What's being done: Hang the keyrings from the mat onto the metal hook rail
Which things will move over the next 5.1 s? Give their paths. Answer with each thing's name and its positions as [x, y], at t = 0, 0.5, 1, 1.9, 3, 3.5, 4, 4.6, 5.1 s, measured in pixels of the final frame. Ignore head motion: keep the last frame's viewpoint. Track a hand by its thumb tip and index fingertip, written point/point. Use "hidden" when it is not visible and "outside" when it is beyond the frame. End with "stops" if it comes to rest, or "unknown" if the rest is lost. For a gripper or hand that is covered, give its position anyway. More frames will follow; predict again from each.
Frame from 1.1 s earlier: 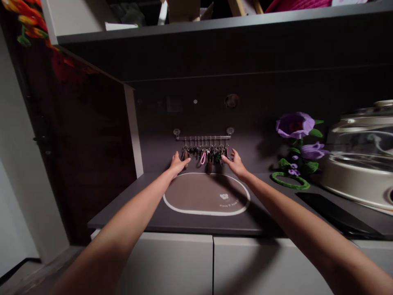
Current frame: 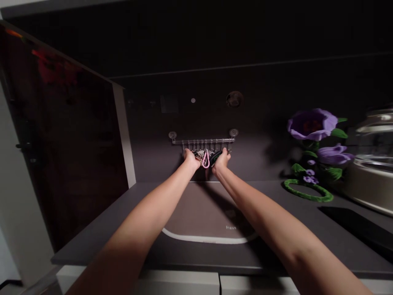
keyring with brown fob: [194, 166] [192, 174] [190, 182] [179, 202] [179, 202] [179, 202] [179, 202] [176, 199] [175, 194]
keyring with pink loop: [206, 159] [202, 142] [197, 189] [187, 208] stops
bunch of keyrings with green and red tags: [216, 158] [212, 139] [210, 183] [212, 199] [224, 197] stops
right hand: [223, 150]/[224, 147] [221, 136]/[223, 135] [207, 168]/[208, 167] [215, 189]/[212, 182] [206, 175]/[204, 199] [186, 178]/[184, 178] [183, 188]/[181, 188] [183, 188]/[179, 189] [180, 180]/[178, 180]

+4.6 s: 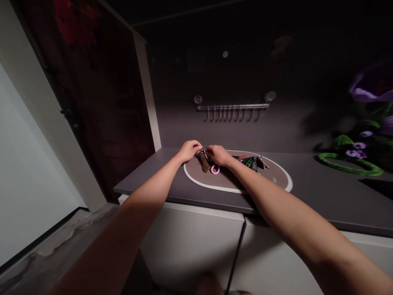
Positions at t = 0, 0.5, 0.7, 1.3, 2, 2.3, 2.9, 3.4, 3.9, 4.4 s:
keyring with brown fob: [204, 161] [204, 155] [205, 154] [206, 154] [208, 132] [208, 126] [208, 132] stops
left hand: [202, 148]/[202, 150] [202, 139]/[200, 141] [203, 137]/[201, 139] [204, 137]/[205, 139] [198, 140]/[200, 145] [198, 141]/[200, 146] [198, 141]/[199, 146] [201, 147]/[203, 150] [204, 155]/[208, 153] [205, 154]/[206, 156]
right hand: [209, 153]/[205, 154] [207, 145]/[204, 145] [206, 142]/[204, 143] [207, 141]/[206, 143] unknown

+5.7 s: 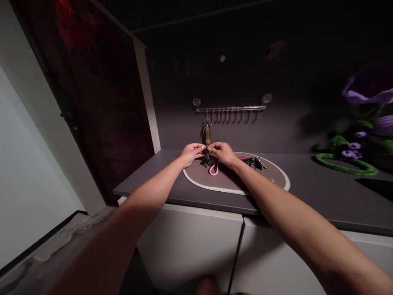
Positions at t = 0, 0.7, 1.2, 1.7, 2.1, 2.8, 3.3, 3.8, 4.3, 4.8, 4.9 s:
small keyring with dark keys: [207, 153] [209, 151] [216, 130] [214, 125] stops
left hand: [206, 146]/[205, 147] [208, 145]/[209, 151] [203, 152]/[205, 155] [204, 152]/[206, 155] [204, 152]/[206, 155] [205, 153]/[206, 155] [205, 158]/[207, 158] [207, 160]/[210, 162] [207, 156]/[208, 158] [207, 149]/[206, 149] [207, 147]/[206, 149]
right hand: [208, 148]/[207, 150] [210, 144]/[211, 146] [218, 123]/[217, 126] [217, 116]/[215, 119] [216, 119]/[214, 122] [215, 130]/[213, 131] [216, 155]/[212, 156] [215, 156]/[211, 156] [214, 156]/[211, 156] [213, 153]/[211, 152] [214, 151]/[211, 148]

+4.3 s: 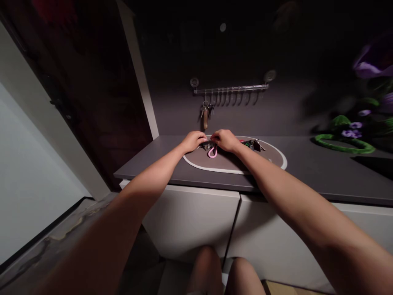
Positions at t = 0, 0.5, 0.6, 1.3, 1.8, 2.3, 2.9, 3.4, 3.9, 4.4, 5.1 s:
keyring with black-headed keys: [207, 145] [207, 141] [208, 141] [209, 141] [209, 139] [213, 133] [219, 107] [219, 107] stops
left hand: [206, 140]/[207, 142] [206, 132]/[205, 133] [206, 131]/[205, 132] [208, 131]/[207, 132] [209, 131]/[209, 133] [209, 136]/[209, 143] [210, 137]/[211, 143] [210, 137]/[210, 143] [209, 137]/[209, 144] [205, 139]/[207, 144] [213, 141]/[213, 143]
right hand: [213, 140]/[211, 140] [213, 137]/[210, 136] [213, 134]/[211, 131] [210, 133]/[210, 136] [212, 132]/[212, 134] [217, 125]/[215, 129] [223, 101]/[220, 103] [223, 99]/[221, 102] [223, 104]/[221, 106] [224, 111]/[221, 113] [223, 137]/[221, 138]

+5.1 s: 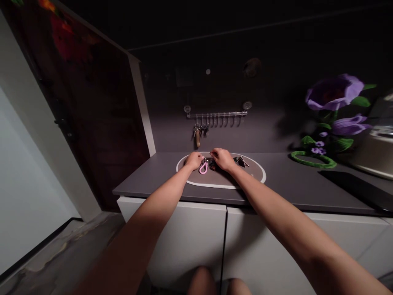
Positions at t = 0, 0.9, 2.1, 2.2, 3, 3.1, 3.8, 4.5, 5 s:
small keyring with silver key: [208, 162] [206, 159] [205, 154] [205, 154] [209, 151] [210, 151] [213, 142] [212, 126] [211, 129]
left hand: [203, 158]/[204, 159] [205, 153]/[204, 154] [204, 148]/[203, 147] [205, 148]/[204, 147] [205, 149]/[205, 149] [205, 150]/[206, 151] [205, 152]/[206, 156] stops
right hand: [212, 154]/[210, 155] [210, 154]/[209, 155] [208, 149]/[207, 150] [208, 149]/[207, 150] [211, 146]/[211, 148] [212, 146]/[212, 148] [215, 137]/[215, 138] [215, 121]/[213, 123] unknown

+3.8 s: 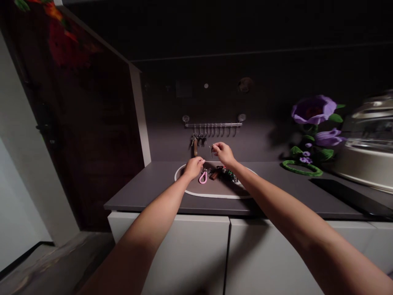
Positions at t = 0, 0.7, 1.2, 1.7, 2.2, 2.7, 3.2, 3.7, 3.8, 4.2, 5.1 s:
small keyring with silver key: [212, 151] [209, 136] [209, 138] stops
left hand: [204, 161]/[204, 165] [201, 160]/[202, 164] [201, 160]/[202, 164] [201, 160]/[202, 163] [204, 165]/[205, 165] [206, 167]/[204, 171] [204, 168]/[204, 170] [204, 163]/[203, 165] [205, 162]/[204, 163] [204, 159]/[204, 161] [203, 153]/[203, 154]
right hand: [213, 146]/[213, 147] [211, 131]/[210, 133] unknown

